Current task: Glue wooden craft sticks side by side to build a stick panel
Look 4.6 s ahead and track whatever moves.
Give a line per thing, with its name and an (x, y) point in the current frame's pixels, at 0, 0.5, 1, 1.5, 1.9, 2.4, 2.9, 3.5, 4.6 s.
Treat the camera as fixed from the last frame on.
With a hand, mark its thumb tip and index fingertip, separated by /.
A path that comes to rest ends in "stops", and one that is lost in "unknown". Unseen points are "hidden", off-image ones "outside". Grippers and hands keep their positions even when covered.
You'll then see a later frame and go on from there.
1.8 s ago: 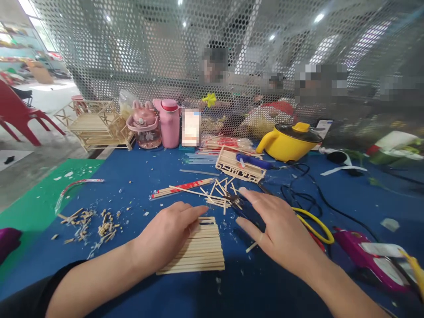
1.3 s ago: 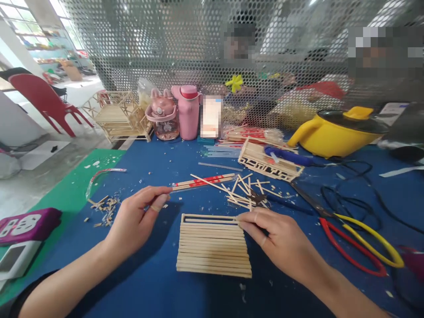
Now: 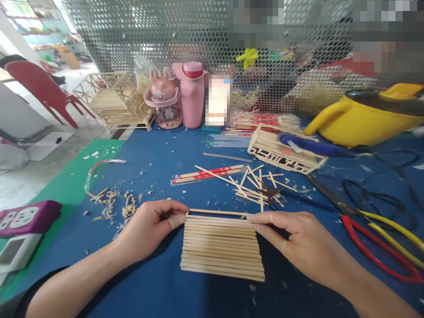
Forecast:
blue hot glue gun: (306, 146) (306, 146) (306, 146) (306, 146) (306, 146) (299, 143) (359, 119) (311, 200) hidden
trimmed wooden stick: (216, 219) (217, 219) (218, 221) (219, 221) hidden hidden hidden hidden (237, 243)
left hand: (186, 214)/(189, 214) (184, 225)/(190, 220) (245, 287)/(238, 230) (247, 281)/(239, 232) (245, 275)/(238, 231) (241, 272)/(238, 231) (241, 268)/(240, 231) (238, 264)/(237, 232) (236, 265)/(244, 253)
right hand: (254, 222)/(244, 221) (255, 222)/(244, 221) (257, 223)/(244, 223) (265, 219)/(252, 219) (282, 202)/(270, 195) (283, 150)/(286, 133) (337, 133)/(327, 148) (320, 209)/(328, 231) unknown

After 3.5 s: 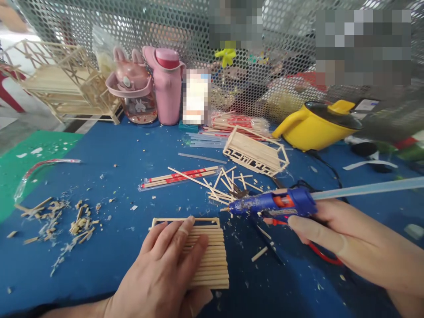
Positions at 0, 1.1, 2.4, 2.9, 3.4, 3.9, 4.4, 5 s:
blue hot glue gun: (275, 204) hidden (194, 205) (195, 205) (241, 170) (270, 147) (275, 151) (275, 151)
trimmed wooden stick: hidden (205, 254) (201, 253) (201, 253) (202, 265) (185, 222) (193, 231) (196, 226)
left hand: (205, 275)/(207, 240) (201, 280)/(211, 263) (198, 264)/(203, 260) (200, 264)/(203, 261) (200, 274)/(212, 271) (163, 228)/(192, 221) (187, 230)/(208, 233) (191, 232)/(203, 234)

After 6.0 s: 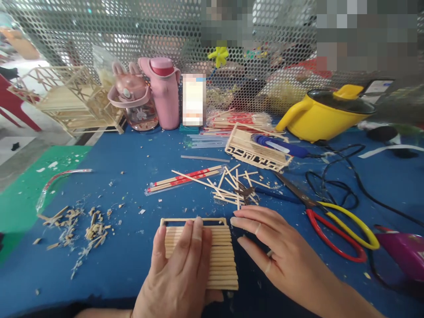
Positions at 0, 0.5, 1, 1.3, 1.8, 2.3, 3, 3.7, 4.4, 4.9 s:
trimmed wooden stick: (195, 227) (195, 227) (194, 228) (195, 228) (191, 227) (191, 227) (189, 226) (193, 228) (194, 238) hidden
left hand: (226, 279)/(209, 230) (209, 260)/(209, 229) (214, 270)/(210, 233) (221, 285)/(210, 233) (173, 282)/(144, 214) (182, 286)/(172, 230) (175, 276)/(178, 236) (242, 291)/(222, 229) (66, 258)/(113, 187) (126, 267)/(153, 218)
right hand: (245, 235)/(231, 221) (239, 234)/(228, 220) (242, 233)/(226, 223) (242, 234)/(227, 227) (237, 247)/(224, 228) (213, 257)/(198, 236) (212, 254)/(194, 238) (244, 241)/(227, 230) (253, 251)/(264, 202) (221, 288)/(238, 238)

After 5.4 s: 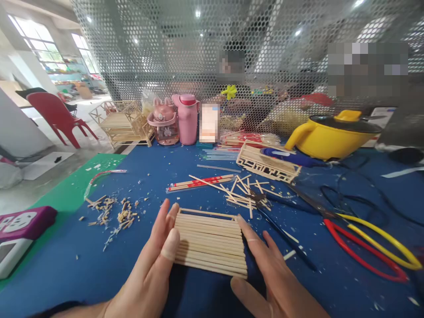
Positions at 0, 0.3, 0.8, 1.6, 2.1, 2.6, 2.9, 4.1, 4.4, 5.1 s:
wooden stick panel: (209, 243) (197, 229) (210, 247) (210, 247) (210, 249) (210, 249) (210, 249) (213, 243) (213, 243) (212, 249)
long wooden stick: (211, 185) (211, 185) (211, 185) (211, 185) (217, 187) (221, 212) (224, 196) (217, 225) (217, 226) (213, 226)
left hand: (170, 220)/(166, 198) (174, 207)/(161, 184) (175, 198)/(177, 197) (184, 207)/(180, 196) (207, 178)/(207, 171) (188, 206)/(200, 210) (179, 198)/(178, 190) (182, 210)/(186, 211) (187, 207)/(187, 213) (180, 215)/(184, 215)
right hand: (231, 273)/(240, 214) (236, 262)/(243, 212) (239, 264)/(244, 212) (236, 269)/(235, 223) (282, 200)/(277, 192) (270, 224)/(256, 215) (270, 215)/(261, 217) unknown

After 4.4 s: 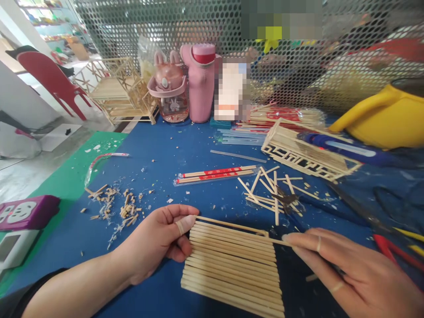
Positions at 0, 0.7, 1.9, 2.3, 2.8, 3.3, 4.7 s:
blue-handled cutting pliers: (297, 208) (297, 208) (297, 208) (297, 208) (297, 208) (301, 217) (327, 244)
wooden stick panel: (231, 265) (229, 268) (227, 268) (234, 274) stops
long wooden stick: (233, 231) (230, 232) (228, 232) (233, 238) (230, 242) (237, 221) (263, 231)
left hand: (199, 213)/(197, 216) (190, 218)/(195, 217) (192, 224)/(193, 217) (204, 225)/(203, 189) (277, 256)/(279, 261) (275, 223)/(263, 239) (301, 215)/(289, 230)
right hand: (294, 249)/(283, 238) (286, 242)/(269, 238) (275, 240)/(265, 244) (305, 255)/(291, 255) (301, 267)/(284, 260) (309, 236)/(323, 250) (355, 291)/(322, 209)

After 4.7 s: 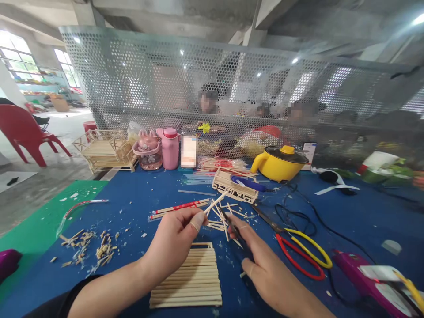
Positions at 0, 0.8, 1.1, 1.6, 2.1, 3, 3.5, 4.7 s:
blue-handled cutting pliers: (238, 238) (230, 249) (229, 245) (240, 227) (236, 225) stops
long wooden stick: (192, 224) (188, 236) (193, 239) (191, 237) (189, 238) (186, 243) stops
short wooden stick offcut: (244, 273) (244, 273) (244, 273) (244, 273) (226, 316) hidden hidden hidden
left hand: (204, 212)/(207, 225) (209, 231)/(213, 244) (210, 229)/(213, 240) (195, 237)/(213, 236) (198, 239)/(216, 232) (189, 257)/(209, 244) (153, 236)/(156, 239) (159, 251)/(167, 246)
right hand: (247, 259)/(227, 214) (228, 261)/(213, 229) (228, 263)/(214, 260) (234, 234)/(241, 211) (227, 253)/(225, 247) (209, 252)/(205, 257) (212, 243)/(210, 246) (212, 246)/(209, 249)

